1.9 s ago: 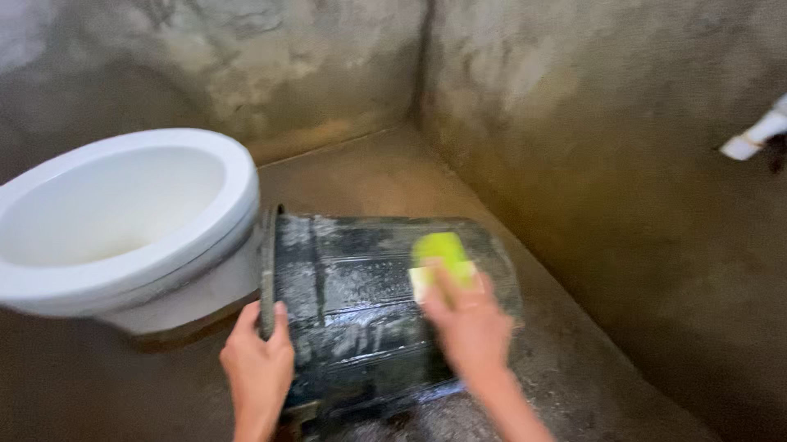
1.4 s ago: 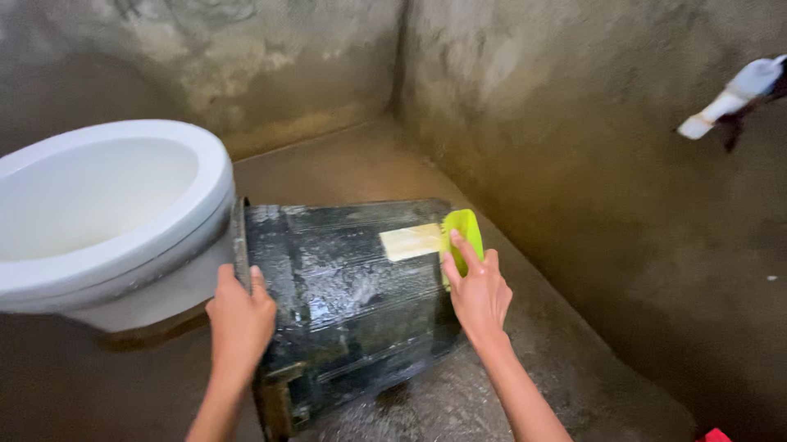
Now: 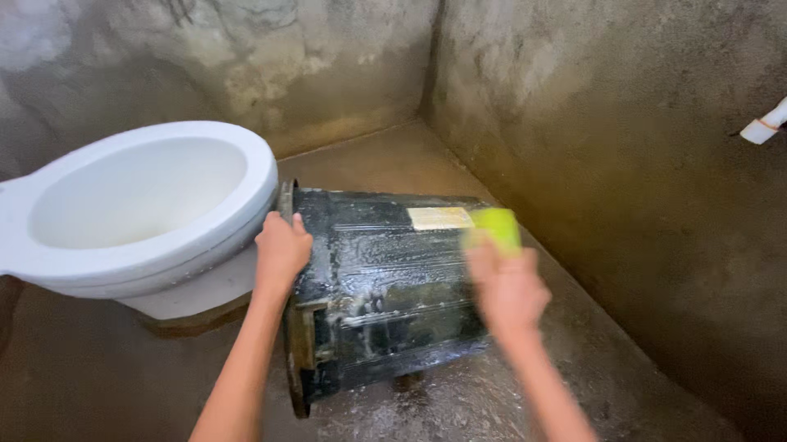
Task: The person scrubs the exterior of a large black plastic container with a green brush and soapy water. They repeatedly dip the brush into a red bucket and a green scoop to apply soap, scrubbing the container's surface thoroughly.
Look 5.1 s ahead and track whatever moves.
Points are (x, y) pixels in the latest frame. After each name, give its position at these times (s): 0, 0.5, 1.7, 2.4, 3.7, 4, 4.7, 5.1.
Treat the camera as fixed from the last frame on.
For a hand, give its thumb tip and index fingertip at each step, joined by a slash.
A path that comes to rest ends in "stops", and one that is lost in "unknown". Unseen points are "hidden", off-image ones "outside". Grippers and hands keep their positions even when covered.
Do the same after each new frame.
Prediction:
large black plastic bin: (387, 285) (396, 288) (391, 281) (394, 287) (401, 300) (395, 281) (409, 284) (407, 283)
green scrub brush: (494, 239) (486, 261) (440, 238) (413, 239) (398, 248) (527, 240) (332, 277) (313, 266)
left hand: (296, 216)/(279, 219) (306, 211)/(293, 221) (300, 199)/(288, 212) (301, 211)/(291, 220) (305, 224)/(285, 224) (303, 229)/(295, 239) (282, 242)/(298, 281) (283, 239)/(315, 259)
right hand: (474, 242)/(494, 256) (470, 276)/(482, 256) (424, 249)/(431, 258) (400, 278)/(395, 253) (374, 275)/(401, 248) (498, 235)/(526, 237) (328, 304)/(356, 264) (299, 258)/(323, 225)

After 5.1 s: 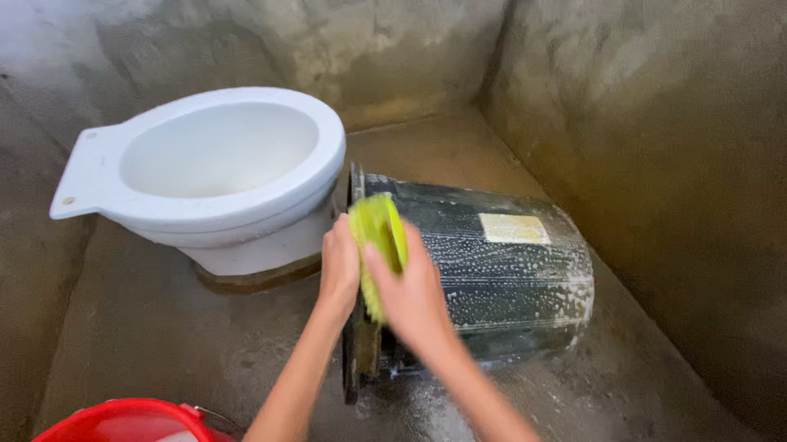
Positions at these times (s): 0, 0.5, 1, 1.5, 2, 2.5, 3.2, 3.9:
large black plastic bin: (465, 275) (462, 275) (454, 277) (458, 276) (461, 277) (463, 281) (445, 290) (474, 287)
green scrub brush: (379, 250) (374, 231) (376, 229) (376, 221) (415, 215) (442, 237) (565, 262) (430, 270)
left hand: (341, 218)/(369, 241) (348, 230)/(365, 251) (344, 221)/(371, 255) (344, 224)/(369, 251) (357, 225)/(364, 251) (372, 226)/(353, 239) (360, 212)/(349, 222) (369, 248)/(389, 262)
right hand: (367, 242)/(390, 208) (354, 236)/(392, 196) (364, 245)/(371, 217) (365, 241)/(371, 216) (410, 247)/(417, 224) (431, 270)/(435, 246) (545, 261)/(557, 240) (420, 289)/(421, 255)

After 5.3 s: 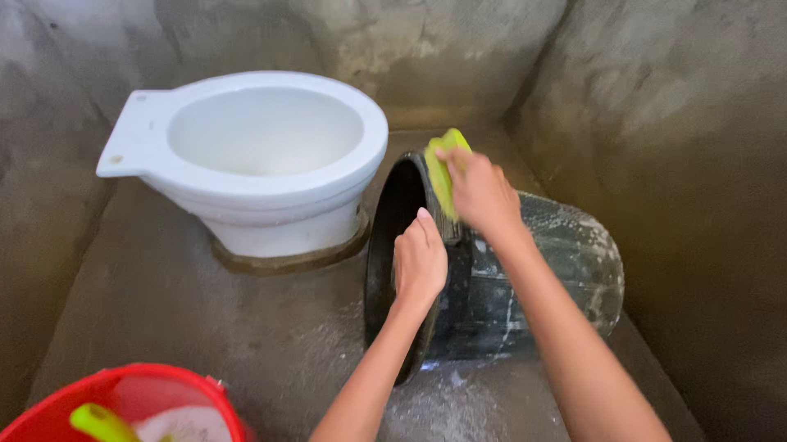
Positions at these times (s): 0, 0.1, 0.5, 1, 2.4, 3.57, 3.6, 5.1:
large black plastic bin: (489, 273) (488, 270) (494, 273) (486, 269) (498, 268) stops
green scrub brush: (448, 172) (455, 201) (453, 176) (449, 188) (448, 176) (575, 239) (574, 238) (497, 194)
green water scoop: (117, 431) (117, 431) (117, 431) (117, 431) (117, 431) (117, 431) (117, 431) outside
left hand: (424, 207)/(434, 234) (422, 206)/(434, 231) (424, 202)/(433, 232) (422, 202)/(430, 231) (425, 207)/(426, 232) (438, 187)/(430, 209) (438, 189)/(429, 210) (175, 398)/(154, 414)
right hand: (447, 165)/(440, 157) (454, 213)/(445, 193) (450, 180)/(443, 159) (460, 197)/(439, 173) (445, 185)/(439, 157) (548, 232)/(569, 215) (549, 229)/(571, 212) (449, 222)/(489, 172)

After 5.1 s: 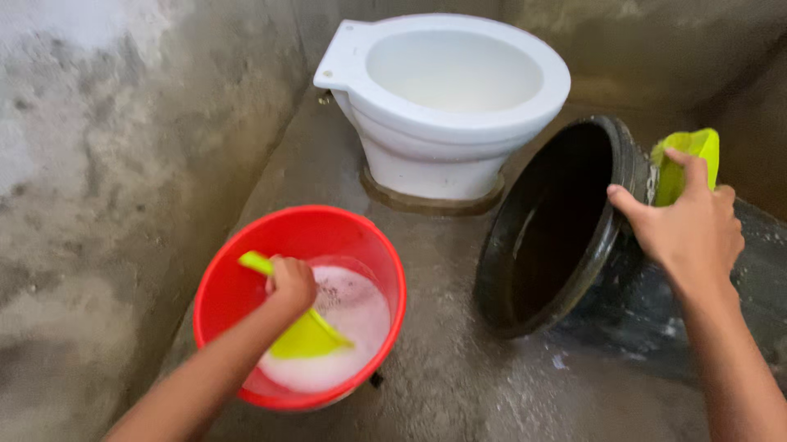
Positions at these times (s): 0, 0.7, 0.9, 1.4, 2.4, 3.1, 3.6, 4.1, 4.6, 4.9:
large black plastic bin: (652, 260) (655, 267) (647, 255) (647, 255) (647, 255) (660, 258) (671, 256) (648, 270) (683, 252) (652, 274)
green scrub brush: (684, 174) (675, 176) (694, 174) (731, 207) (718, 269) (544, 406) (512, 391) (600, 413) outside (711, 214)
green water scoop: (304, 329) (329, 269) (366, 270) (583, 376) (573, 389) stops
left hand: (308, 284)/(292, 290) (285, 272)/(266, 267) (305, 272)/(289, 262) (520, 362)/(501, 335) (517, 353)/(487, 353) (630, 155)/(590, 158) (609, 160)/(592, 175) (573, 185)/(561, 196) (611, 150)/(590, 163) (587, 173)/(568, 189)
right hand: (612, 193)/(680, 150) (625, 193)/(677, 145) (689, 180)/(721, 138) (687, 236)/(743, 173) (687, 308)/(708, 258) (535, 439)/(534, 401) (505, 397)/(520, 374) (587, 402)/(599, 381) (756, 232)/outside (693, 231)/(681, 221)

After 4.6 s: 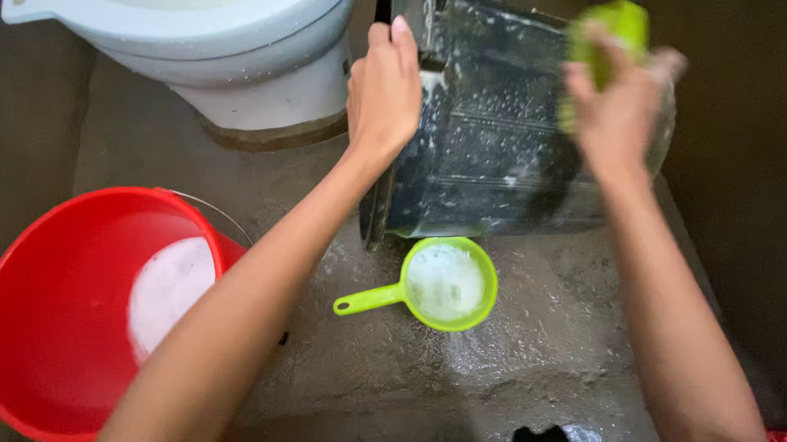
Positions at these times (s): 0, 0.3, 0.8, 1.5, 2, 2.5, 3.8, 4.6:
large black plastic bin: (516, 120) (497, 154) (495, 137) (486, 145) (489, 142) (482, 144) (473, 159) (472, 158)
green scrub brush: (603, 61) (518, 74) (541, 95) (575, 150) (591, 144) (605, 141) (494, 95) (641, 79)
left hand: (399, 29)/(396, 50) (387, 65)/(385, 90) (383, 49)/(383, 79) (373, 30)/(372, 60) (377, 24)/(376, 52) (371, 17)/(370, 50) (373, 61)/(369, 91) (377, 69)/(374, 98)
right hand: (572, 77)/(598, 47) (505, 99)/(496, 91) (523, 121)/(549, 117) (533, 175)/(559, 134) (559, 162)/(577, 131) (585, 143)/(615, 161) (465, 112)/(480, 83) (602, 79)/(618, 72)

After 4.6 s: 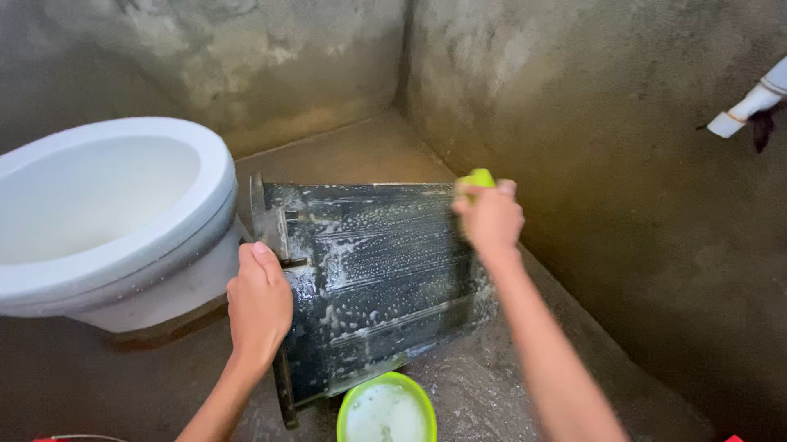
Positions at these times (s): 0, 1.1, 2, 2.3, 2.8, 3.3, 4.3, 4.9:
large black plastic bin: (371, 282) (379, 279) (378, 272) (373, 278) (376, 267) (382, 274) (354, 267) (364, 270)
green scrub brush: (476, 194) (356, 206) (324, 188) (345, 250) (361, 264) (382, 421) (352, 220) (333, 273)
left hand: (262, 243)/(268, 261) (262, 240)/(268, 258) (270, 236)/(276, 251) (272, 233)/(278, 248) (279, 208)/(275, 226) (275, 224)/(262, 235) (244, 214)/(263, 238) (272, 233)/(261, 239)
right hand: (449, 199)/(460, 191) (349, 218)/(374, 220) (315, 178)/(309, 174) (345, 249)/(323, 241) (359, 285)/(380, 263) (395, 435)/(399, 405) (342, 243)/(353, 241) (336, 294)/(344, 272)

